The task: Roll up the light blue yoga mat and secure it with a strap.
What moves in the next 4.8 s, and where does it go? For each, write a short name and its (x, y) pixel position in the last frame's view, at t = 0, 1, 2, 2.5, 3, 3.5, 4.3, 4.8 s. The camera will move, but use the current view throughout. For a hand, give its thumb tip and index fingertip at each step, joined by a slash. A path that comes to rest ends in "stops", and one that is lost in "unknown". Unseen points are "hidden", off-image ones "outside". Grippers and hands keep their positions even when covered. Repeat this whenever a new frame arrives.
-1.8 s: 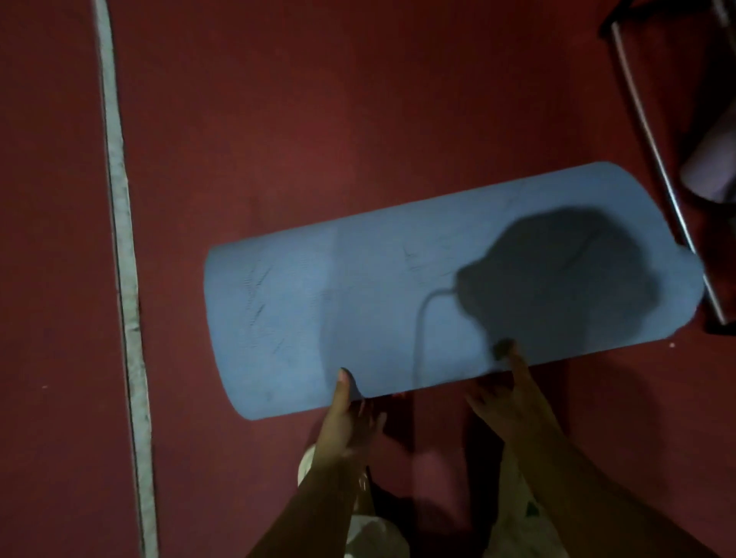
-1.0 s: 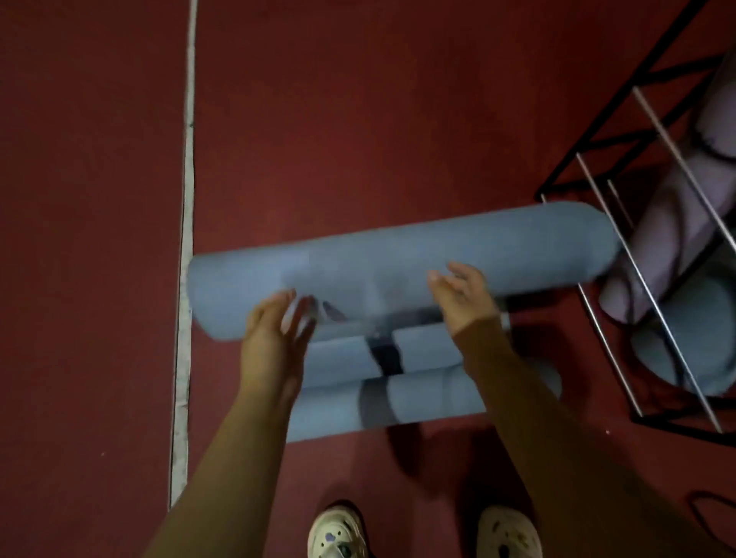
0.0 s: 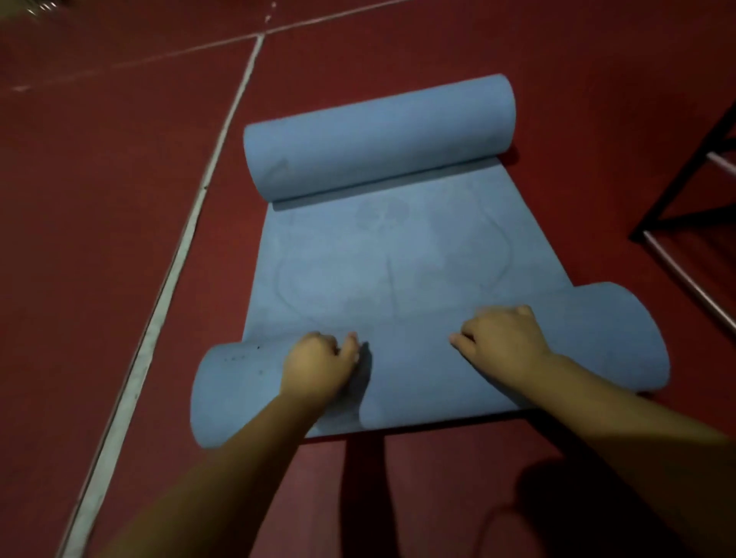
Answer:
light blue yoga mat: (403, 270) (429, 433) hidden hidden hidden hidden hidden hidden
left hand: (352, 330)/(331, 362) outside unknown
right hand: (451, 328)/(463, 336) outside unknown

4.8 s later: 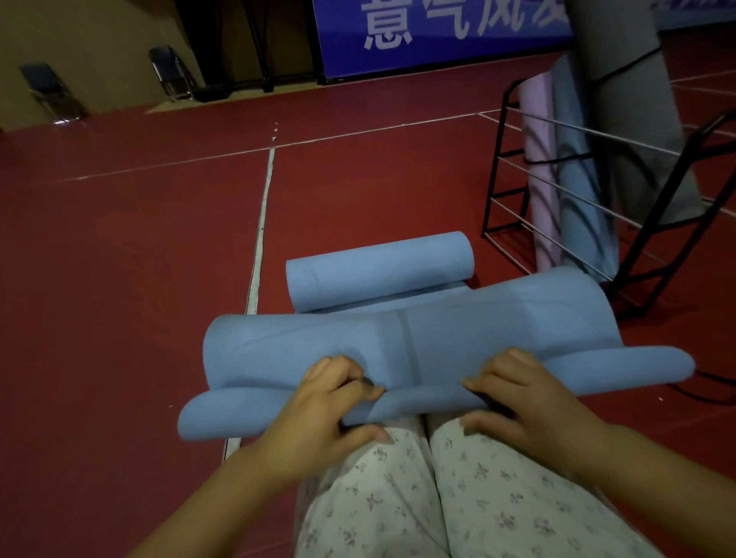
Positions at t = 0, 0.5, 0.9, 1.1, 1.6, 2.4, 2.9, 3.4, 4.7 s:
light blue yoga mat: (412, 345) (413, 343) (410, 339) (406, 339) (410, 338) (409, 329) (418, 378) (414, 366) (410, 355)
left hand: (392, 432)/(383, 387) (381, 408)/(375, 381) (374, 378)/(356, 391) (372, 373)/(359, 386) (365, 404)/(366, 370) (348, 361)/(345, 349) (351, 453)/(355, 440) (354, 412)/(346, 395) (343, 400)/(343, 391)
right hand: (460, 408)/(464, 386) (475, 390)/(478, 391) (469, 368)/(471, 372) (460, 358)/(460, 355) (474, 390)/(476, 352) (484, 351)/(487, 336) (497, 434)/(483, 416) (477, 407)/(468, 401) (493, 374)/(484, 365)

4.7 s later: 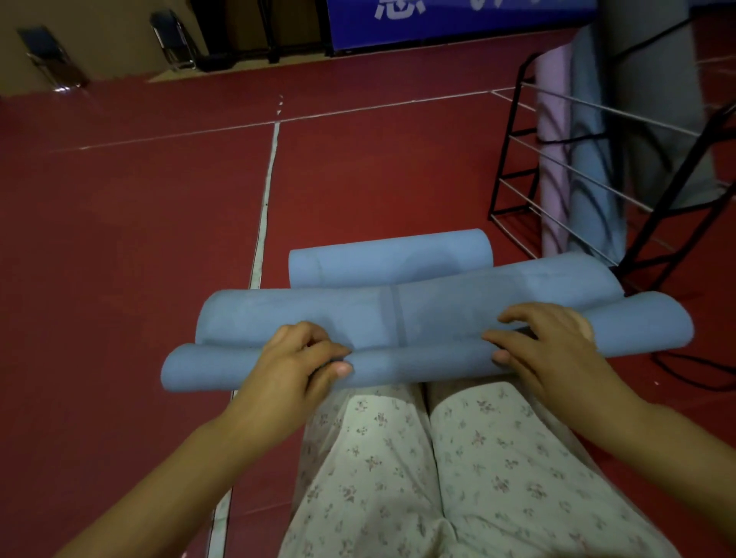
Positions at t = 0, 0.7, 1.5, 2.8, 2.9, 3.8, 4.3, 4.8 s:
light blue yoga mat: (414, 322) (413, 315) (413, 298) (410, 290) (409, 292) (409, 315) (425, 363) (425, 357)
left hand: (347, 363)/(346, 356) (354, 375)/(332, 364) (348, 319)/(338, 303) (345, 324)/(337, 298) (342, 323)/(338, 296) (290, 367)/(333, 313) (308, 465)/(355, 414) (381, 419)/(352, 404)
right hand: (496, 342)/(486, 335) (486, 361)/(491, 330) (475, 309)/(461, 286) (476, 312)/(472, 282) (475, 321)/(473, 284) (507, 346)/(494, 308) (519, 442)/(495, 392) (509, 435)/(470, 366)

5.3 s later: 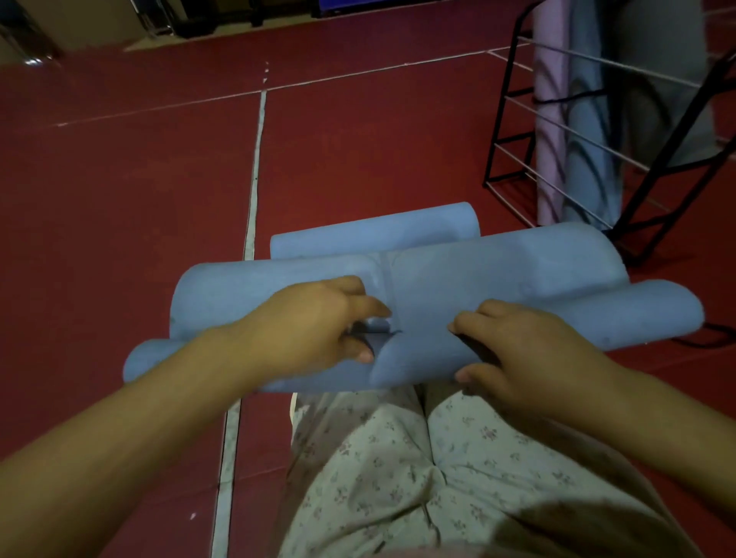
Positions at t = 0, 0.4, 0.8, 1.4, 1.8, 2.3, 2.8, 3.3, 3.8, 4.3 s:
light blue yoga mat: (408, 308) (404, 300) (407, 289) (399, 283) (406, 278) (403, 268) (400, 267) (410, 324) (414, 325) (409, 313)
left hand: (370, 348)/(392, 316) (366, 385)/(371, 356) (398, 330)/(379, 316) (401, 352)/(393, 307) (404, 301)/(403, 248) (401, 285)/(388, 252) (341, 306)/(367, 249) (349, 393)/(383, 342) (377, 397)/(394, 363) (381, 364)/(392, 319)
right hand: (447, 368)/(449, 329) (447, 352)/(436, 314) (458, 380)/(447, 337) (420, 332)/(425, 298) (427, 305)/(431, 280) (435, 301)/(433, 265) (456, 302)/(436, 260) (497, 402)/(473, 338) (448, 431)/(430, 348) (419, 367)/(411, 322)

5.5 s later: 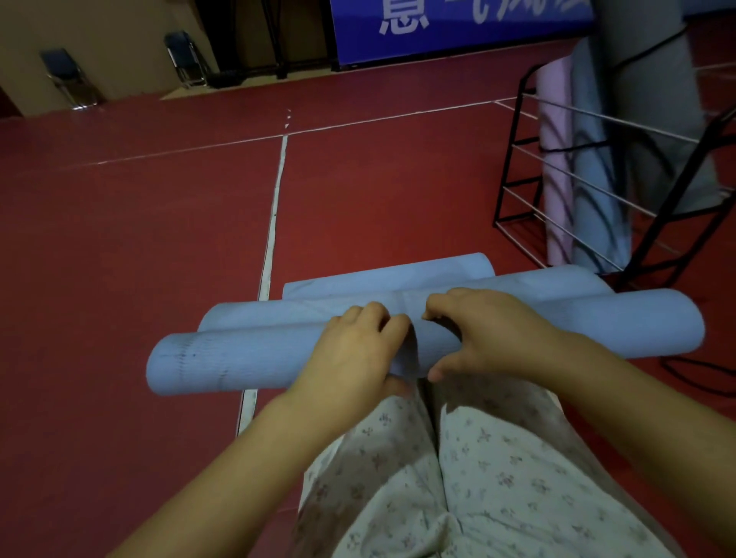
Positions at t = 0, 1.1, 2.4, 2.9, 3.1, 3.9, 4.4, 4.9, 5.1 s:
light blue yoga mat: (420, 326) (418, 312) (414, 292) (437, 404) (440, 390) (433, 364) (427, 355) (432, 343) (428, 337)
left hand: (402, 389)/(397, 331) (413, 349)/(398, 290) (346, 315)/(383, 264) (343, 517)/(407, 435) (357, 492)/(415, 399) (411, 450)/(427, 382) (426, 377)/(440, 332) (409, 446)/(408, 369) (432, 357)/(432, 298)
right hand: (423, 376)/(429, 325) (437, 339)/(410, 288) (496, 321)/(456, 249) (594, 506)/(547, 424) (542, 469)/(502, 389) (459, 426)/(417, 361) (440, 409)/(417, 341) (439, 383)/(423, 330) (435, 358)/(414, 309)

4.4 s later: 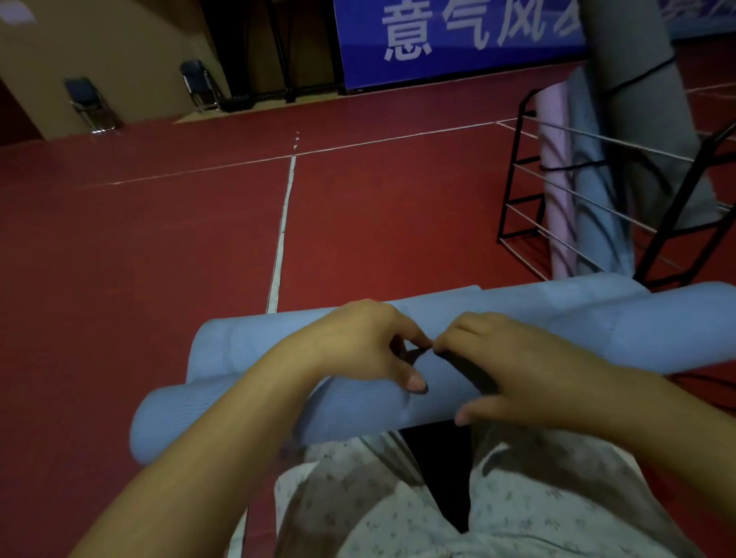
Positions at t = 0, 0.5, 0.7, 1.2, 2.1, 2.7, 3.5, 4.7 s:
light blue yoga mat: (431, 362) (436, 351) (433, 345) (428, 338) (424, 306) (415, 293) (411, 278) (438, 361)
left hand: (430, 383)/(443, 340) (415, 451)/(413, 376) (436, 364)/(435, 308) (429, 341)/(424, 306) (419, 321)/(409, 282) (395, 326)/(399, 268) (355, 313)/(361, 256) (361, 399)/(380, 345)
right hand: (444, 414)/(422, 348) (443, 389)/(427, 339) (439, 365)/(418, 319) (442, 371)/(421, 295) (439, 339)/(428, 279) (446, 313)/(423, 246) (461, 297)/(450, 247) (431, 397)/(414, 338)

